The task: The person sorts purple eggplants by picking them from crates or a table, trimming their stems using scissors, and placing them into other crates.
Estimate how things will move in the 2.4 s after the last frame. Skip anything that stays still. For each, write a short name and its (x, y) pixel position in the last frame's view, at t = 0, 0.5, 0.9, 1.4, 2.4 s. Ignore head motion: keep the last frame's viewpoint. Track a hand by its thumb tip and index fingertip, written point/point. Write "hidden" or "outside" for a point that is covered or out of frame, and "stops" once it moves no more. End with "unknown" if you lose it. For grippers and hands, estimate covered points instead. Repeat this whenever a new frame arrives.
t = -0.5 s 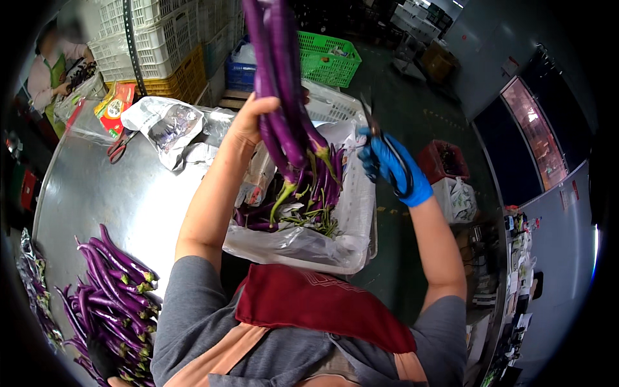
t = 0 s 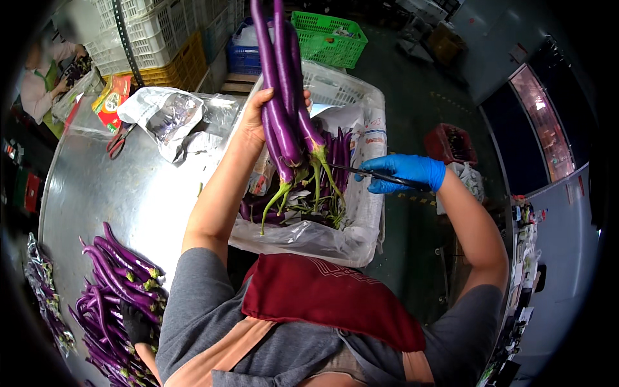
bunch of long purple eggplants: (283, 102) (285, 114) (283, 116) (275, 120) (271, 125)
black-handled scissors: (377, 176) (366, 178) (354, 179) (349, 186) (348, 188)
left hand: (271, 90)/(300, 82) (280, 97)/(300, 97) (276, 101)/(298, 99) (262, 110)/(280, 103) (258, 115)/(276, 109)
right hand: (370, 193)/(358, 176) (360, 189)/(360, 179) (345, 187)/(352, 181) (341, 194)/(342, 189) (349, 191)/(345, 182)

